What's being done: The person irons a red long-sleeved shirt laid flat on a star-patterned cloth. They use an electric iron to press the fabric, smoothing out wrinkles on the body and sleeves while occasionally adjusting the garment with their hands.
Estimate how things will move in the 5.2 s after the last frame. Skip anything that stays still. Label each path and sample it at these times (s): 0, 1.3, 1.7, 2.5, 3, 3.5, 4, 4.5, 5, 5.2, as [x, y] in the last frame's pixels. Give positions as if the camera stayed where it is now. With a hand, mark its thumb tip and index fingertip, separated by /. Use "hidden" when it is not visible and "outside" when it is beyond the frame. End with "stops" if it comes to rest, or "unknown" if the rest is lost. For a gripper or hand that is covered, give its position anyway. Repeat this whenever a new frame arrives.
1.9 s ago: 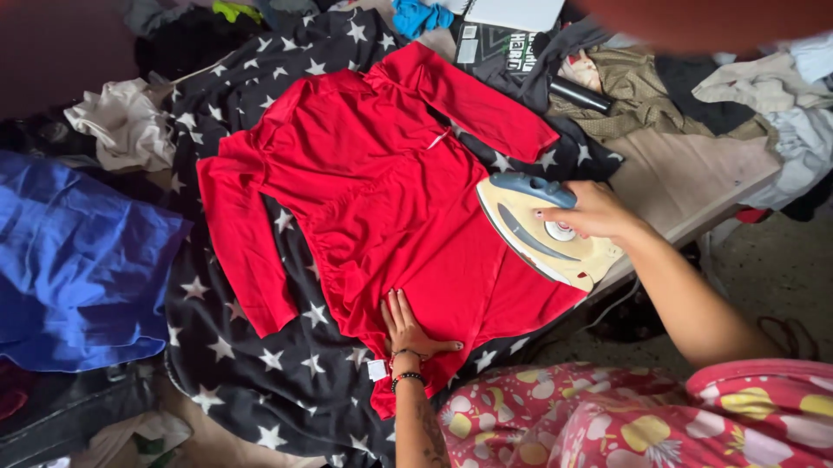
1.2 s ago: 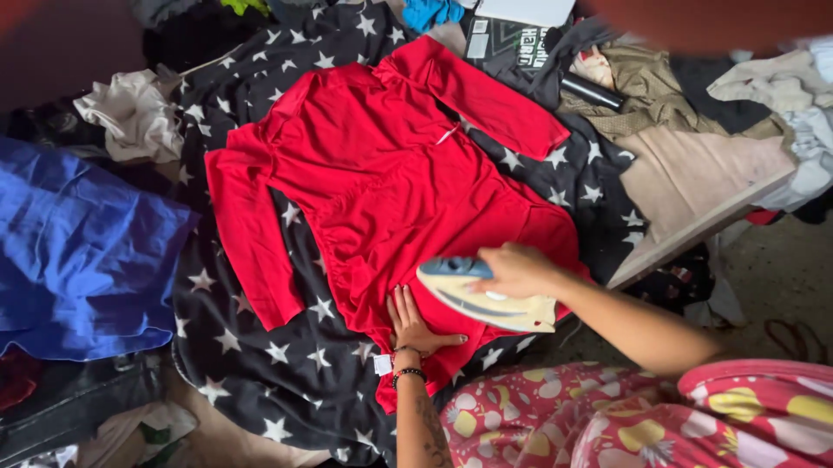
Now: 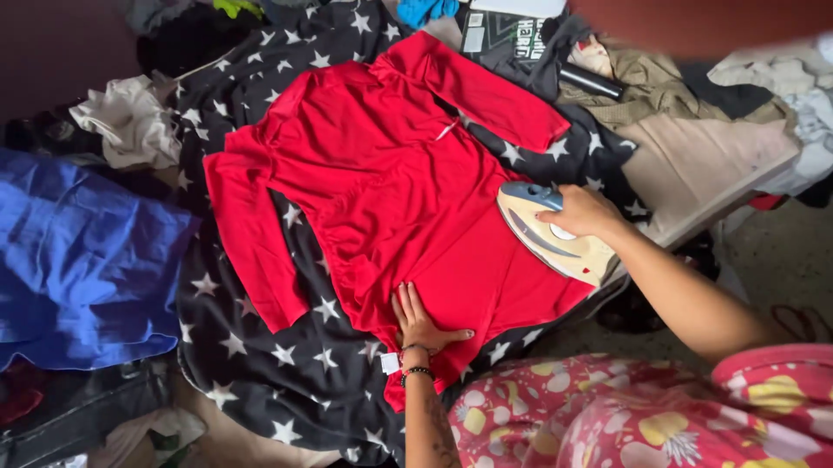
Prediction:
cream and blue electric iron: [554, 233] [488, 284] [495, 282] [508, 257] [507, 214] [530, 246] [529, 251] [521, 253] [518, 249] [516, 248]
right hand: [539, 219]/[558, 200] [476, 287]/[489, 255] [479, 279]/[492, 249] [498, 250]/[516, 232] [536, 219]/[533, 209] [579, 217]/[560, 243] [570, 218]/[555, 247] [554, 219]/[541, 243] stops

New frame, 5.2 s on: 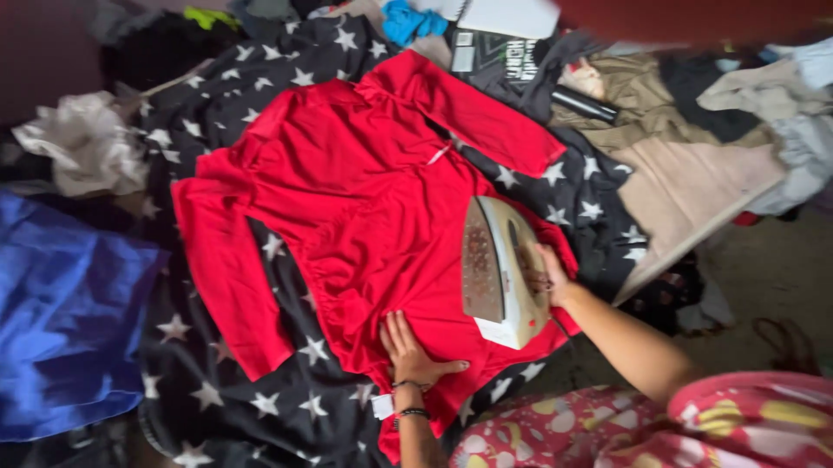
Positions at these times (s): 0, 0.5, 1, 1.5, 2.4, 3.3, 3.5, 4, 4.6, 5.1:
cream and blue electric iron: [505, 272] [508, 267] [505, 270] [490, 271] [505, 309] [545, 255] [542, 257] [553, 258] [548, 258] [542, 258]
left hand: [466, 367]/[397, 309] [472, 363]/[401, 307] [470, 365]/[399, 304] [469, 358]/[399, 298] [470, 354]/[400, 299] [458, 356]/[392, 297] [457, 353]/[391, 299] [469, 343]/[409, 303] [464, 344]/[402, 300] [460, 342]/[399, 297]
right hand: [540, 240]/[530, 265] [537, 238]/[528, 263] [537, 239]/[529, 261] [497, 270]/[500, 264] [482, 305]/[497, 280] [528, 238]/[549, 227] [522, 241]/[542, 234] [534, 244]/[553, 237] [527, 243]/[546, 235] [524, 243]/[548, 238]

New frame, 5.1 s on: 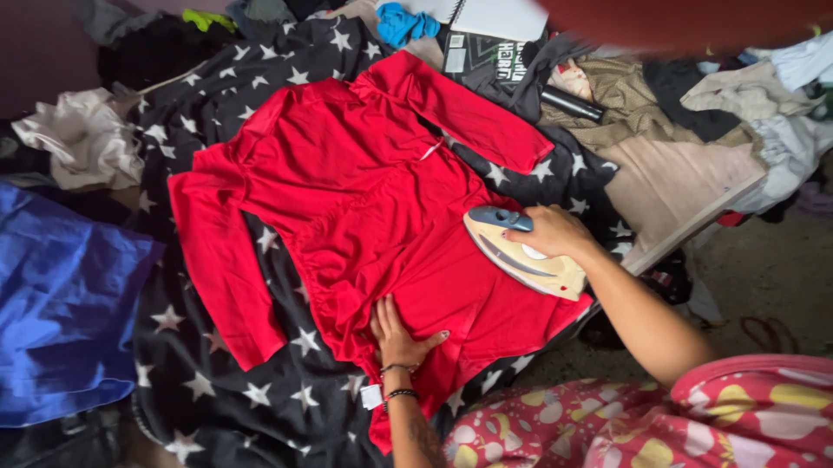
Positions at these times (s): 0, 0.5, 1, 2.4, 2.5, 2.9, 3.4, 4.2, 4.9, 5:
cream and blue electric iron: [523, 251] [499, 271] [485, 304] [532, 244] [533, 244] [495, 228] [473, 251] [486, 249] [487, 214] [493, 223]
left hand: [446, 338]/[385, 295] [454, 344]/[392, 297] [456, 352]/[392, 299] [446, 348]/[382, 291] [450, 350]/[387, 293] [455, 350]/[390, 295] [448, 346]/[384, 292] [453, 339]/[393, 292] [383, 330]/[370, 310] [374, 335]/[367, 319]
right hand: [505, 237]/[529, 231] [494, 269]/[506, 248] [465, 310]/[474, 281] [513, 231]/[535, 204] [525, 231]/[541, 213] [534, 217]/[524, 230] [512, 225]/[501, 244] [516, 226]/[506, 241] [526, 227]/[512, 222] [512, 240]/[513, 218]

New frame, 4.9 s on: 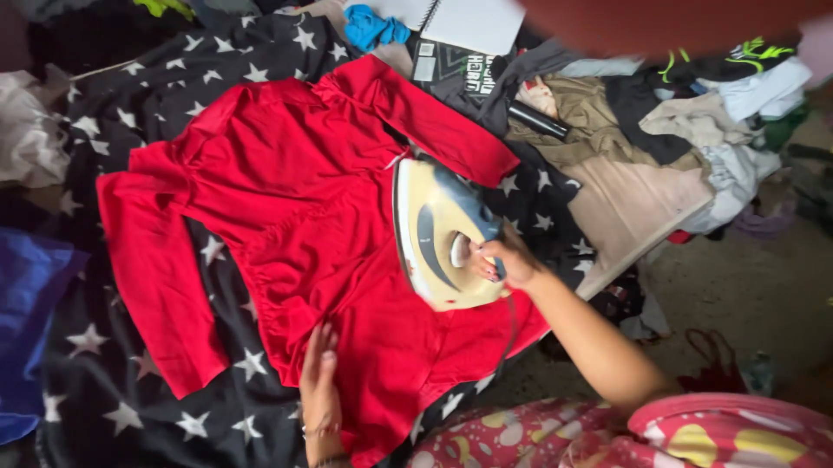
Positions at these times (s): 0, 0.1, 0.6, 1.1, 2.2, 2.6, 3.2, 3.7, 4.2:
cream and blue electric iron: [450, 235] [456, 245] [442, 282] [444, 300] [438, 313] [442, 309] [448, 275] [441, 258] [399, 342]
left hand: [338, 353]/[325, 330] [327, 359]/[322, 340] [320, 399]/[300, 379] [323, 448]/[296, 438] [350, 359]/[342, 349] [386, 423]/[345, 362] [480, 345]/[420, 310] [349, 378]/[327, 362] [225, 403]/[270, 354]
right hand: [489, 251]/[476, 245] [475, 264]/[476, 241] [451, 294]/[458, 271] [445, 304]/[453, 285] [434, 314]/[441, 292] [435, 310]/[445, 288] [459, 291]/[465, 261] [451, 275]/[461, 245] [396, 386]/[370, 348]

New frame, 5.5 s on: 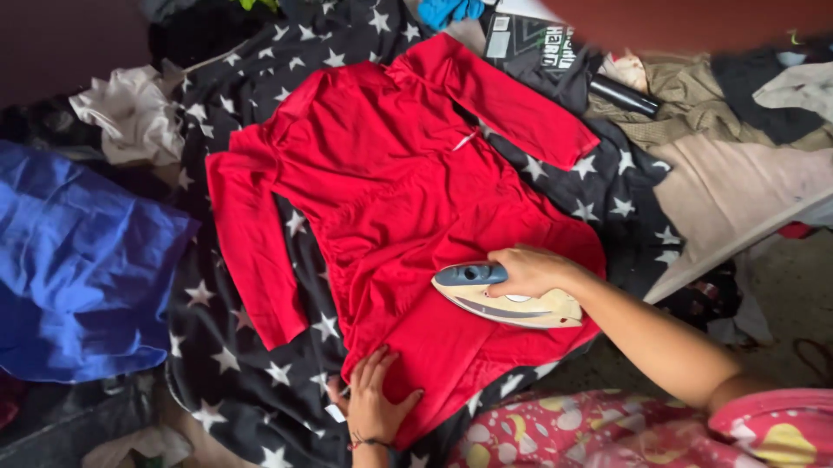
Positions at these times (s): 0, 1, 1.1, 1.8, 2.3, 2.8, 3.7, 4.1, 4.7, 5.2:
cream and blue electric iron: [506, 295] [475, 295] [462, 322] [528, 258] [429, 352] [478, 309] [425, 324] [440, 312] [469, 280] [423, 340]
left hand: [421, 398]/[393, 351] [390, 405]/[359, 356] [365, 395]/[350, 359] [355, 379]/[349, 357] [320, 358]/[338, 342] [389, 395]/[340, 334] [396, 421]/[344, 335] [396, 417]/[346, 335] [394, 416]/[342, 337] [384, 425]/[341, 366]
right hand: [485, 296]/[489, 270] [487, 325]/[480, 294] [468, 345]/[460, 310] [494, 280]/[475, 240] [424, 394]/[374, 378] [450, 312]/[432, 279] [413, 366]/[388, 334] [413, 341]/[396, 309] [455, 316]/[431, 284] [420, 381]/[383, 363]

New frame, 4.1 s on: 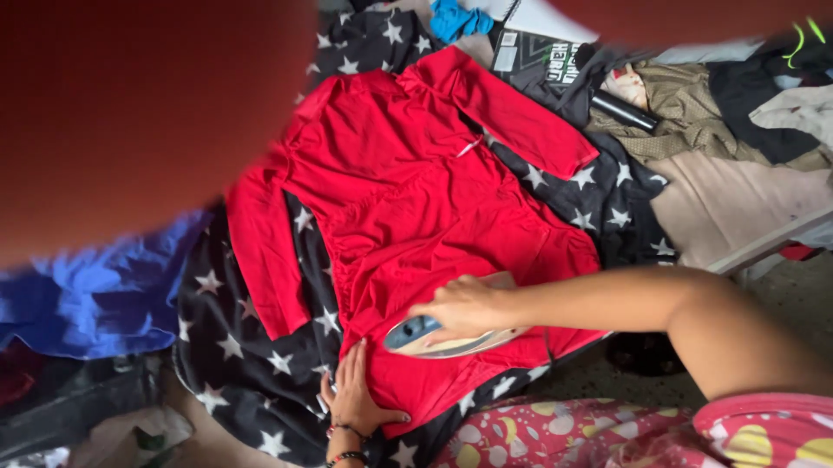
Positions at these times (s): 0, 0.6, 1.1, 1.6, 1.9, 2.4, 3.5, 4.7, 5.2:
cream and blue electric iron: [454, 319] [484, 288] [437, 346] [482, 303] [487, 294] [438, 342] [502, 284] [445, 335] [443, 340]
left hand: [407, 421]/[362, 338] [405, 420]/[358, 340] [395, 430]/[356, 368] [387, 432]/[348, 362] [394, 438]/[351, 365] [396, 425]/[358, 356] [396, 430]/[359, 359] [397, 420]/[362, 351] [403, 422]/[371, 350]
right hand: [427, 346]/[412, 314] [469, 322]/[446, 291] [432, 386]/[397, 366] [460, 316]/[438, 288] [472, 317]/[445, 294] [431, 378]/[393, 360] [470, 294]/[464, 266] [438, 358]/[416, 324] [429, 368]/[409, 337]

